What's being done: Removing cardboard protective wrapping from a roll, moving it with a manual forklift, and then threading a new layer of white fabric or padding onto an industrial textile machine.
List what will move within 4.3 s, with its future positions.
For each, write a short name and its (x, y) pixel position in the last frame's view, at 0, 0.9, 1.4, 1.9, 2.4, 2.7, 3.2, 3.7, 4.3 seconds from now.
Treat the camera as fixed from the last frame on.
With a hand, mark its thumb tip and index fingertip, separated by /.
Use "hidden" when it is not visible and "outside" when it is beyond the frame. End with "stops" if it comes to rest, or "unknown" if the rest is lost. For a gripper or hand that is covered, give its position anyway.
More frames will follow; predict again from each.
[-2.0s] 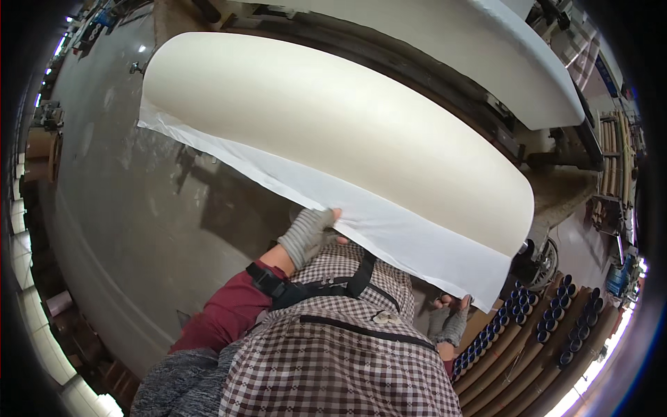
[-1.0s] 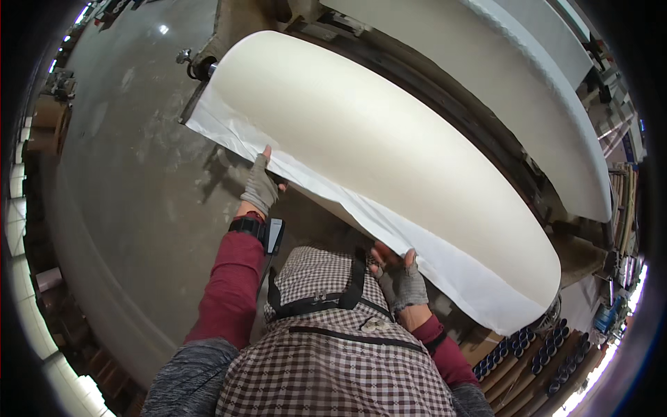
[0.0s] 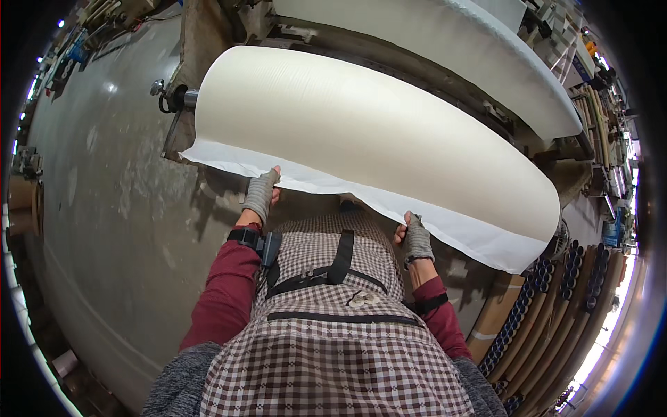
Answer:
white fabric sheet of a large roll: (344, 187) (328, 191) (315, 176) (315, 189) (304, 186) (297, 177) (330, 190) (403, 229) (356, 214)
left hand: (277, 165)/(276, 183) (230, 167)/(239, 175) (234, 157)/(241, 169) (239, 173)/(241, 184) (226, 171)/(229, 189) (220, 166)/(218, 189) (209, 193)/(210, 213) (394, 257)/(397, 260) (424, 244)/(415, 245)
right hand: (411, 210)/(408, 221) (426, 229)/(422, 243) (399, 203)/(382, 206) (387, 212)/(388, 224) (393, 216)/(390, 238) (397, 217)/(395, 239) (390, 210)/(388, 227) (411, 264)/(399, 262) (479, 236)/(469, 241)

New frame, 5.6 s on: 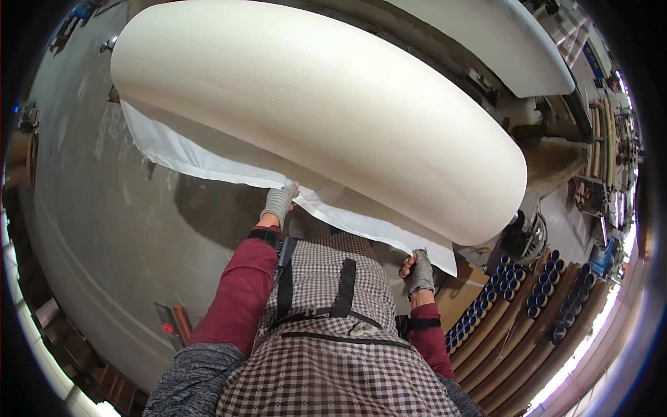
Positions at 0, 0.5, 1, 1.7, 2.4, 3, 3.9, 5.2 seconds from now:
white fabric sheet of a large roll: (302, 190) (323, 187) (350, 157) (328, 186) (329, 204) (342, 196) (319, 207) (205, 148)
left hand: (297, 182)/(294, 196) (295, 178)/(292, 193) (307, 141)/(301, 160) (297, 169)/(292, 180) (276, 189)/(272, 203) (279, 178)/(271, 191) (275, 202)/(267, 223) (144, 155)/(154, 152)
right hand: (417, 250)/(414, 261) (433, 260)/(427, 260) (467, 232)/(455, 231) (443, 243)/(434, 249) (444, 273)/(435, 281) (449, 264)/(440, 274) (451, 292)/(444, 298) (355, 236)/(349, 231)

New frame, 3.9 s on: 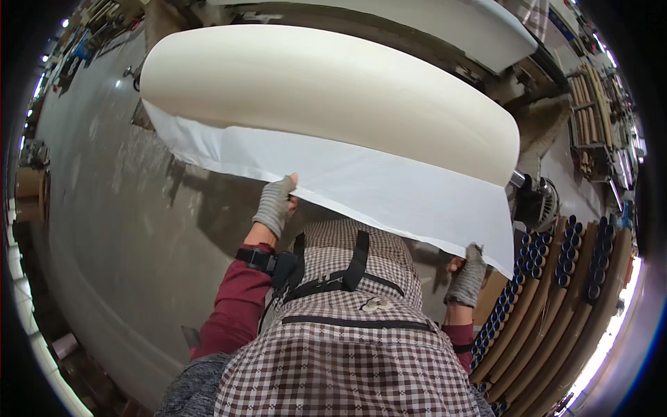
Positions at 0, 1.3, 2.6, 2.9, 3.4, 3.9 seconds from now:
white fabric sheet of a large roll: (333, 173) (229, 143) (236, 151) (234, 141) (233, 138) (222, 141)
left hand: (295, 174)/(290, 193) (169, 163)/(178, 160) (174, 139)/(179, 148) (169, 130)/(174, 142) (167, 127)/(169, 137) (161, 133)/(161, 145)
right hand: (471, 244)/(465, 252) (368, 183)/(363, 185) (284, 181)/(283, 196) (292, 172)/(286, 189) stops

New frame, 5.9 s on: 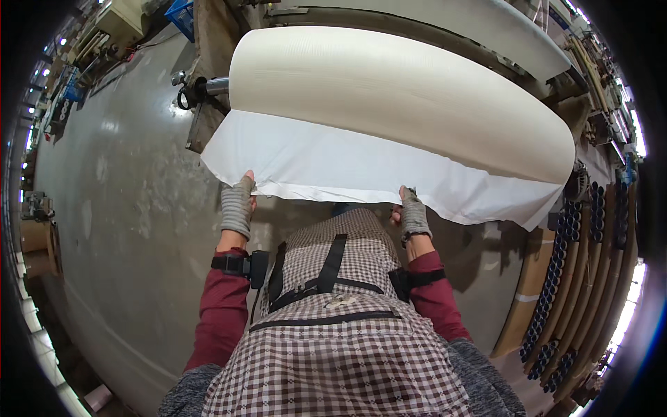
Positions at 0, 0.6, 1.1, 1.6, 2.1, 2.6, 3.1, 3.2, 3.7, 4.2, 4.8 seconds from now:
white fabric sheet of a large roll: (339, 164) (346, 160) (379, 161) (436, 176) (438, 186) (449, 196) (457, 196) (460, 196) (482, 178) (481, 177) (482, 192)
left hand: (249, 171)/(248, 188) (245, 177)/(244, 206) (240, 216)/(248, 231) (388, 191)/(405, 193) (374, 200)/(381, 197) (429, 222)/(430, 229) (436, 206)/(433, 227) (433, 204)/(430, 225) (439, 188)/(429, 208) (439, 187)/(429, 204) (440, 207)/(431, 227)
right hand: (400, 187)/(399, 195) (431, 193)/(426, 203) (425, 189)/(422, 198) (431, 235)/(421, 247) (488, 223)/(477, 219) (499, 212)/(491, 215) (493, 213)/(489, 225) (495, 214)/(492, 225) (515, 209)/(510, 217) (514, 208)/(509, 218) (518, 225)/(514, 231)

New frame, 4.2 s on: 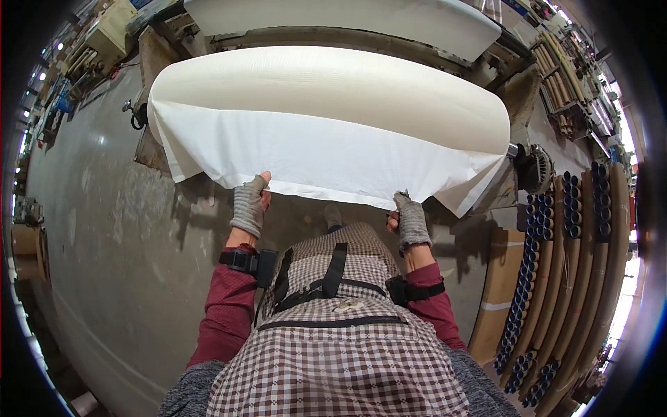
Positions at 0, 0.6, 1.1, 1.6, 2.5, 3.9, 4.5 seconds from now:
white fabric sheet of a large roll: (328, 157) (327, 173) (365, 178) (394, 176) (386, 168) (290, 182) (300, 181)
left hand: (268, 171)/(259, 189) (267, 190)/(258, 210) (242, 167)/(242, 180) (225, 166)/(220, 187) (247, 178)/(247, 188) (252, 194)/(281, 195) (185, 212)/(194, 205)
right hand: (397, 192)/(394, 205) (400, 210)/(398, 219) (418, 240)/(397, 244) (444, 216)/(439, 222) (512, 229)/(510, 223) (491, 203)/(478, 200) (489, 172)/(485, 177)

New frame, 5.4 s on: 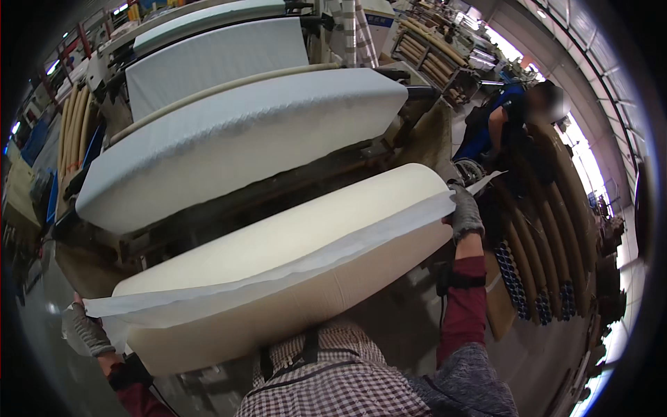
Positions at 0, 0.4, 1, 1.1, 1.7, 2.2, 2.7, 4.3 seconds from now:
white fabric sheet of a large roll: (297, 271) (261, 224) (234, 229) (226, 227) (257, 188) (272, 184) (273, 187) (181, 208)
left hand: (72, 295)/(86, 311) (68, 296)/(65, 266) (156, 225)/(166, 211) (133, 252)/(131, 246) (105, 227)/(100, 221) (110, 220)/(105, 217) (115, 218)/(112, 214) (135, 200)/(133, 194)
right hand: (453, 186)/(445, 188) (406, 140)/(405, 153) (414, 150)/(415, 152) (418, 145)/(419, 147) (371, 117)/(370, 131) (363, 114)/(361, 130) (353, 120)/(353, 133) (248, 148)/(249, 141)

